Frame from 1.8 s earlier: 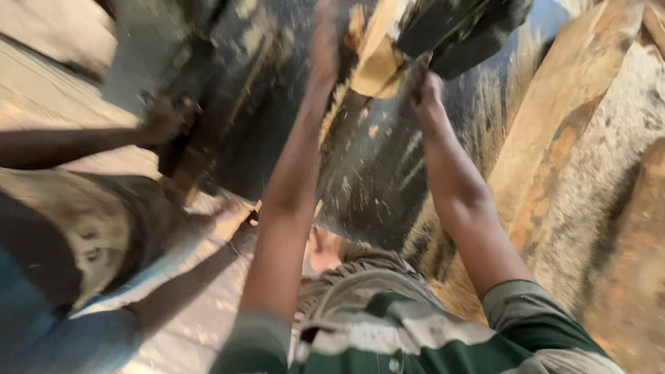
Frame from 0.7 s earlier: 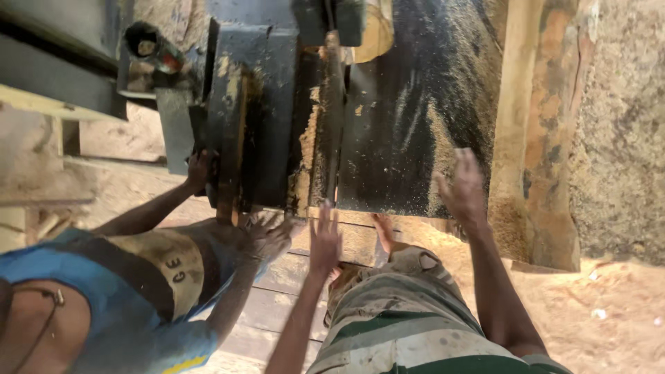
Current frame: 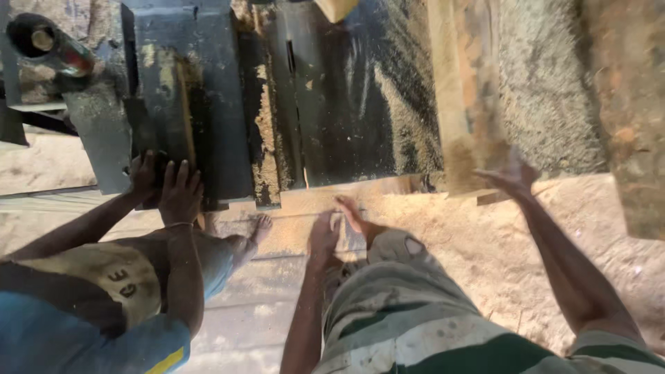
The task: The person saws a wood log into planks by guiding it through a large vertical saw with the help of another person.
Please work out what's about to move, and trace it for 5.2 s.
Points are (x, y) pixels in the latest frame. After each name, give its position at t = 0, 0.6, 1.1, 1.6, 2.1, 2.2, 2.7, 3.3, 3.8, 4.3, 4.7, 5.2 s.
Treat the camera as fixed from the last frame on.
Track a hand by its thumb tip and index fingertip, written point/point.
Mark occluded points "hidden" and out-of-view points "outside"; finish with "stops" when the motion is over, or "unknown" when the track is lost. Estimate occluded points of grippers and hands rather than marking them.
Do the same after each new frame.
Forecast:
thick pale wooden plank: (455, 93) (387, 195) (318, 297) (286, 337) (281, 295) (276, 289) (289, 270) (295, 252) (305, 205) (319, 108) (320, 56) (321, 37)
left hand: (339, 221)/(333, 213) (329, 293)/(324, 281) outside outside outside outside outside/(294, 365) (301, 347)/(299, 341) (316, 301)/(316, 300) (331, 219)/(316, 210) (340, 161)/(318, 146) (332, 99)/(313, 93)
right hand: (470, 174)/(500, 161) (371, 297)/(378, 282) (352, 359)/(364, 328) outside (324, 363)/(339, 331) (324, 356)/(338, 324) (332, 333)/(346, 305) (336, 304)/(348, 278) (351, 259)/(360, 236) (368, 173)/(379, 155) (373, 111)/(386, 97) (364, 51)/(379, 41)

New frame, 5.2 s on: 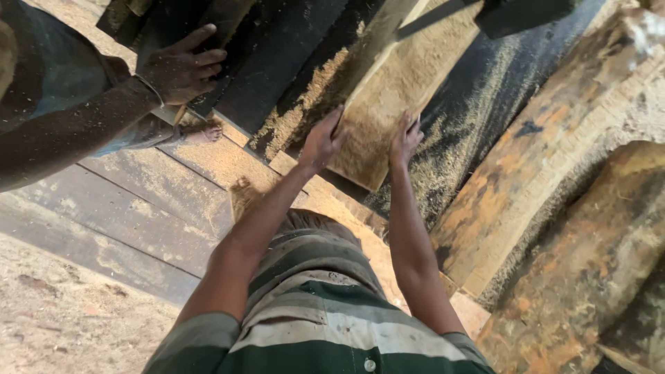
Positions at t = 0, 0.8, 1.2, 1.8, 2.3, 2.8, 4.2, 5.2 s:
thick pale wooden plank: (400, 88) (413, 84) (397, 78) (469, 93) (469, 93) (311, 254) (185, 285) (350, 151)
left hand: (350, 135)/(340, 109) (379, 116)/(364, 96) (324, 159)/(313, 140) (337, 164)/(320, 133) (195, 260)/(173, 253) (241, 254)/(245, 236) (108, 351)/(110, 314) (303, 190)/(299, 156)
right hand: (407, 119)/(421, 120) (405, 140)/(433, 134) (416, 100)/(441, 97) (415, 136)/(447, 127) (405, 180)/(421, 176) (298, 273)/(314, 274) (205, 295)/(241, 274) (339, 187)/(359, 181)

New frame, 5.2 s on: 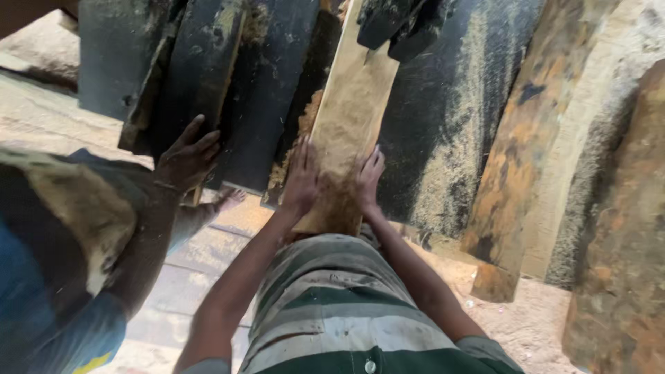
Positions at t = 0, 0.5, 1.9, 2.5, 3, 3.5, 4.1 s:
thick pale wooden plank: (348, 119) (350, 101) (394, 2) (344, 140) (281, 286) (225, 299) (283, 219)
left hand: (326, 174)/(311, 146) (314, 172)/(309, 135) (254, 320)/(238, 318) (278, 253)/(273, 237) (246, 358)/(247, 335) outside (247, 330)/(242, 306)
right hand: (360, 162)/(377, 150) (368, 139)/(375, 125) (382, 130)/(404, 112) (321, 207)/(366, 191) (280, 329)/(301, 304) (235, 302)/(260, 278) (271, 252)/(300, 231)

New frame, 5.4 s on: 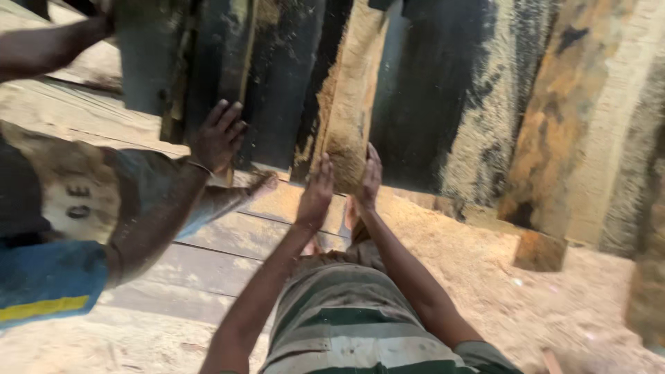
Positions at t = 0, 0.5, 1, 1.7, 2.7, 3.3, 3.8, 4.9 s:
thick pale wooden plank: (353, 93) (360, 45) (375, 38) outside outside hidden hidden hidden
bark-covered wood slab: (556, 109) (556, 109) (556, 109) (556, 109) (501, 141) (381, 239) (320, 266) (395, 132)
left hand: (321, 195)/(333, 165) (338, 128)/(345, 97) (339, 188)/(344, 173) (310, 248)/(299, 243) (361, 246)/(352, 235) (342, 359)/(338, 343) outside (382, 249)/(357, 208)
right hand: (374, 163)/(370, 148) (386, 102)/(384, 91) (398, 50)/(399, 46) (471, 169)/(480, 148) (461, 231)/(489, 212) (346, 360)/(377, 332) outside (380, 230)/(407, 206)

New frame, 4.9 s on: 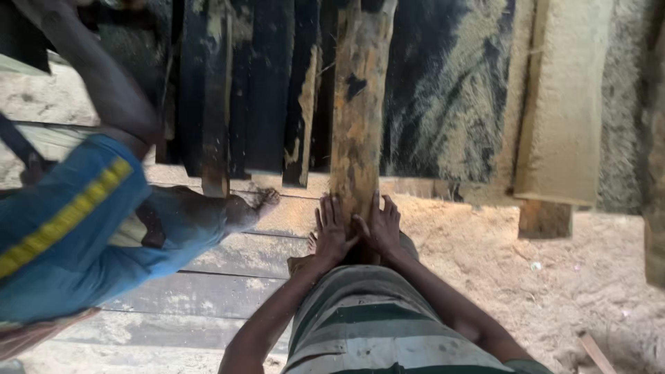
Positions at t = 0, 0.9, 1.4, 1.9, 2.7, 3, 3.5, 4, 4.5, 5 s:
bark-covered wood slab: (359, 119) (384, 88) (384, 61) (373, 37) outside outside (374, 201) (333, 272) (320, 262) (300, 243)
left hand: (360, 230)/(331, 194) (361, 200)/(360, 170) (356, 152)/(360, 117) (363, 140)/(347, 120) (323, 302)/(317, 308) (295, 247)/(280, 243) (354, 298)/(350, 282) outside outside/(297, 368) (289, 359)/(289, 342)
right hand: (356, 212)/(378, 186) (388, 176)/(403, 149) (388, 124)/(401, 100) (390, 28)/(400, 11) (480, 100)/(494, 84) (443, 171)/(461, 154) (371, 282)/(390, 258) (336, 371)/(353, 339) (319, 361)/(337, 330) (311, 342)/(324, 309)

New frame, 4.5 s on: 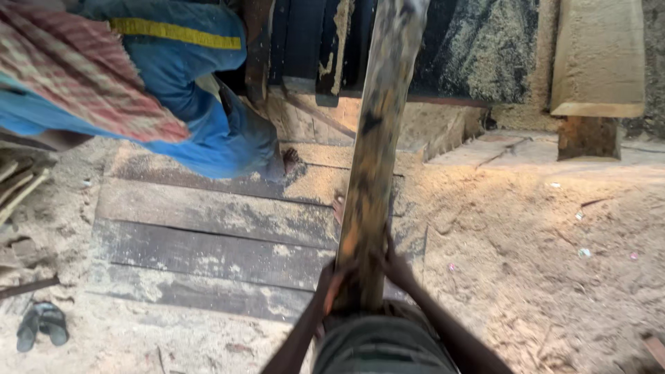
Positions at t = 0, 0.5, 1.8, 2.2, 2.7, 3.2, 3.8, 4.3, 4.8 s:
bark-covered wood slab: (376, 151) (357, 135) outside outside outside outside outside outside outside
left hand: (353, 270)/(351, 259) (344, 249)/(341, 242) (394, 34)/(401, 6) outside (402, 56)/(405, 40) (363, 135)/(358, 138) (361, 155)/(355, 156) (356, 203)/(351, 208) (381, 130)/(373, 136)
right hand: (372, 254)/(389, 227) (365, 236)/(376, 206) (409, 19)/outside (476, 21)/(483, 1) (477, 26)/(481, 18) outside (438, 13)/outside (435, 35)/(456, 14) outside

